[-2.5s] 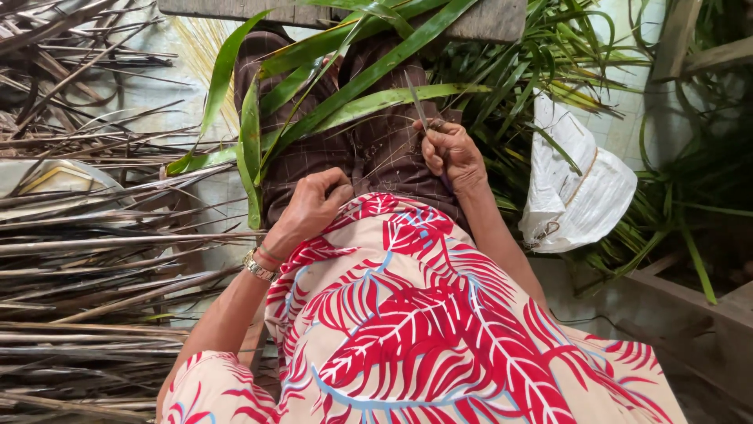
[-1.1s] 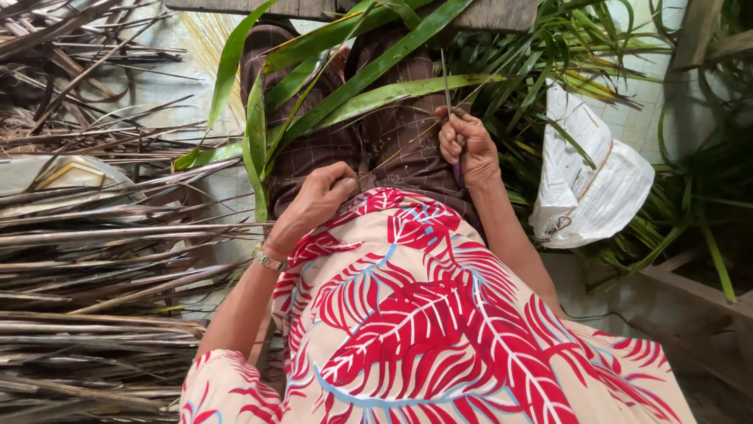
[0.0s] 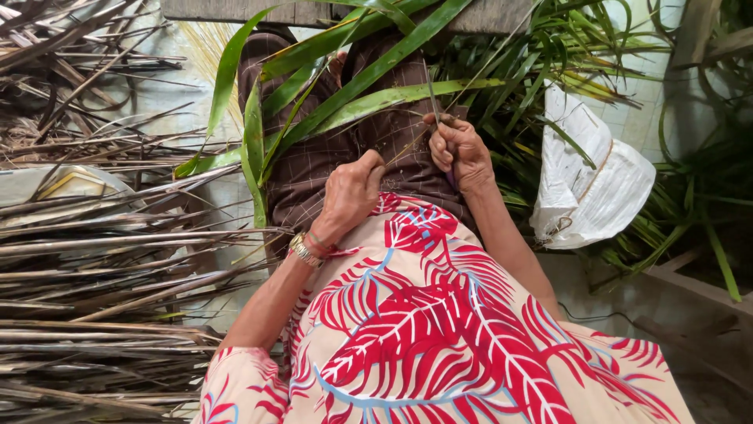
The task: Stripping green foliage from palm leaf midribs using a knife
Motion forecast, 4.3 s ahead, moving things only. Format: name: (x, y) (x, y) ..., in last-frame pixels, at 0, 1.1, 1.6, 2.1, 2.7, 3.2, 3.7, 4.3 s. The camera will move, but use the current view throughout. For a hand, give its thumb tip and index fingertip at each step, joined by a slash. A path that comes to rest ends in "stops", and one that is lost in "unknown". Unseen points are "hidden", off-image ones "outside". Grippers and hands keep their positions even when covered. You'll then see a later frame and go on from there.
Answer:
thin palm leaf midrib: (447, 112) (449, 116) (416, 141) (416, 147) (441, 118) (411, 151) (409, 145) (445, 117)
left hand: (380, 171)/(379, 172) (406, 150)/(405, 154) (340, 194)/(342, 197) (340, 194)/(342, 195) (389, 154)/(395, 156) (372, 177)/(377, 179) (338, 198)/(343, 204) (410, 142)/(410, 140)

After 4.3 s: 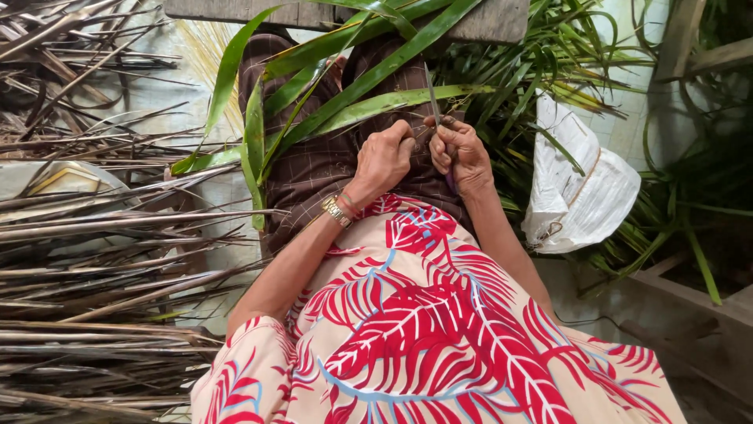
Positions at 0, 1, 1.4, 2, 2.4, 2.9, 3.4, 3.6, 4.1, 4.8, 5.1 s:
knife with purple handle: (439, 125) (470, 119) (549, 121) (439, 134) (435, 137) (446, 131) (453, 128) (455, 123) (435, 136) (452, 125) (449, 127)
thin palm leaf midrib: (445, 119) (419, 146) (416, 151) (447, 117) (448, 108) (449, 119) (422, 147) (415, 149) (451, 118) (417, 145) (422, 143)
left hand: (411, 143)/(410, 140) (338, 197)/(340, 198) (340, 190)/(343, 190) (412, 138)/(417, 144) (411, 134)/(416, 141) (412, 151)/(415, 156) (373, 184)/(375, 191) (352, 190)/(355, 200) (415, 146)/(415, 150) (353, 193)/(349, 193) (387, 174)/(389, 173)
right hand: (440, 126)/(430, 119) (472, 114)/(458, 108) (567, 90)/(558, 80) (440, 141)/(435, 121) (435, 141)/(434, 124) (447, 132)/(436, 120) (456, 125)/(442, 115) (457, 123)/(444, 113) (438, 140)/(432, 130) (453, 125)/(440, 115) (450, 126)/(438, 116)

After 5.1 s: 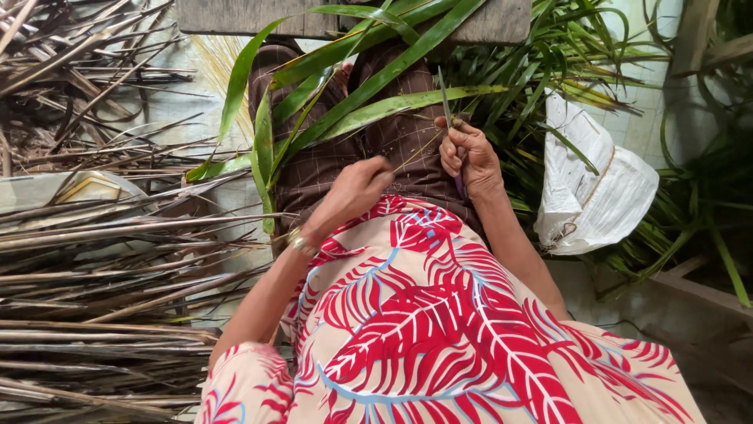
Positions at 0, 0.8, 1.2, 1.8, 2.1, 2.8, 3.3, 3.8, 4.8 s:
knife with purple handle: (451, 130) (442, 133) (442, 133) (439, 131) (450, 136) (486, 115) (521, 119) (530, 144) (632, 114)
thin palm leaf midrib: (424, 147) (420, 148) (416, 158) (415, 158) (415, 155) (423, 160) (408, 134) (437, 138) (524, 146)
left hand: (390, 178)/(392, 177) (390, 178)/(393, 179) (384, 190)/(387, 191) (376, 201)/(381, 202) (376, 201)/(380, 203) (364, 211)/(367, 214) (352, 197)/(354, 197) (383, 185)/(389, 188) (418, 192)/(420, 190)
right hand: (452, 129)/(439, 119) (444, 133)/(432, 123) (443, 134)/(435, 125) (441, 135)/(440, 124) (444, 130)/(447, 120) (487, 107)/(489, 101) (516, 120)/(518, 109) (527, 146)/(524, 136) (649, 101)/(632, 102)

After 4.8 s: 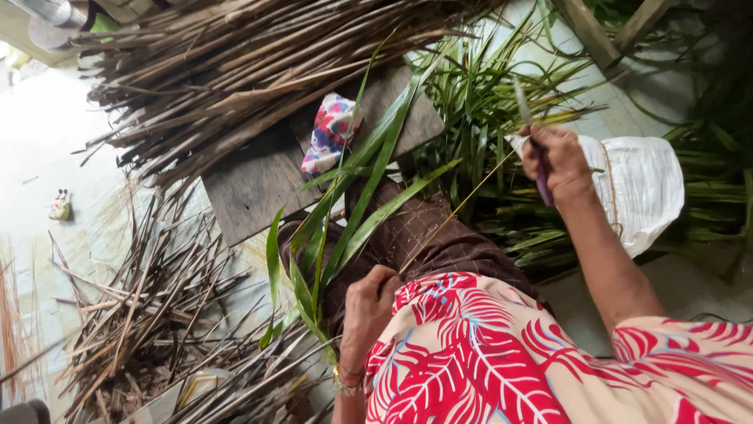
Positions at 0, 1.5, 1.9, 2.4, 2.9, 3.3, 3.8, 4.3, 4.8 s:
knife with purple handle: (531, 139) (476, 173) (496, 147) (436, 213) (435, 216) (423, 242) (450, 211) (503, 164) (413, 249)
thin palm leaf midrib: (459, 207) (442, 213) (452, 191) (451, 193) (443, 201) (446, 209) (428, 237) (452, 211) (452, 188)
left hand: (396, 282)/(398, 280) (411, 261)/(413, 259) (398, 262)/(396, 259) (415, 249)/(413, 242) (414, 253)/(422, 252) (416, 253)/(418, 253) (403, 276)/(408, 273) (394, 291)/(398, 286) (403, 268)/(407, 264)
right hand: (534, 126)/(524, 133) (475, 180)/(468, 172) (493, 149)/(483, 139) (439, 221)/(434, 210) (439, 224)/(434, 213) (429, 247)/(422, 234) (454, 216)/(449, 208) (498, 157)/(488, 156) (424, 258)/(406, 242)

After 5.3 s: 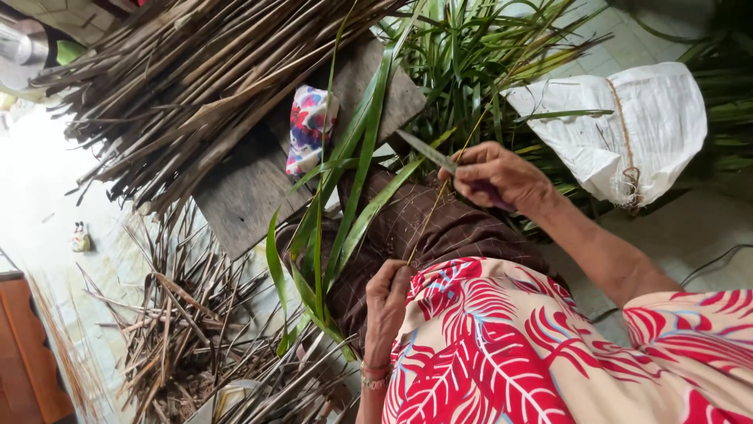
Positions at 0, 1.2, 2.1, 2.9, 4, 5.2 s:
knife with purple handle: (454, 170) (440, 195) (431, 223) (460, 162) (462, 155) (475, 130)
thin palm leaf midrib: (452, 174) (439, 194) (461, 164) (452, 173) (430, 201) (429, 204)
left hand: (409, 272)/(416, 273) (412, 256)/(420, 257) (418, 246)/(426, 249) (402, 264)/(409, 262) (390, 270)/(394, 271) (376, 293)/(381, 292)
right hand: (457, 176)/(446, 179) (446, 199)/(433, 192) (433, 225)/(436, 233) (466, 163)/(455, 154) (466, 160)/(452, 155) (477, 129)/(468, 126)

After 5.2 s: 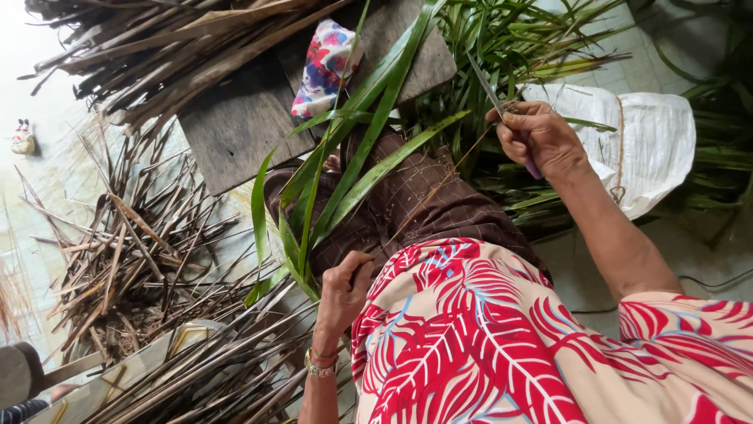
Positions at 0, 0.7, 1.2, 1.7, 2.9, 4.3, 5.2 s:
knife with purple handle: (504, 115) (531, 87) (621, 39) (567, 115) (465, 140) (445, 155) (443, 174)
thin palm leaf midrib: (441, 184) (434, 189) (395, 180) (232, 228) (425, 175) (411, 181) (423, 181)
left hand: (370, 265)/(375, 265) (361, 281)/(362, 278) (274, 297)/(278, 291) (239, 240)/(239, 240) (404, 200)/(409, 206) (380, 210)/(391, 206) (402, 208)/(402, 197)
right hand: (505, 115)/(497, 110) (531, 82)/(520, 82) (625, 10)/(613, 11) (564, 111)/(553, 101) (468, 142)/(455, 141) (446, 155)/(443, 146) (445, 174)/(431, 170)

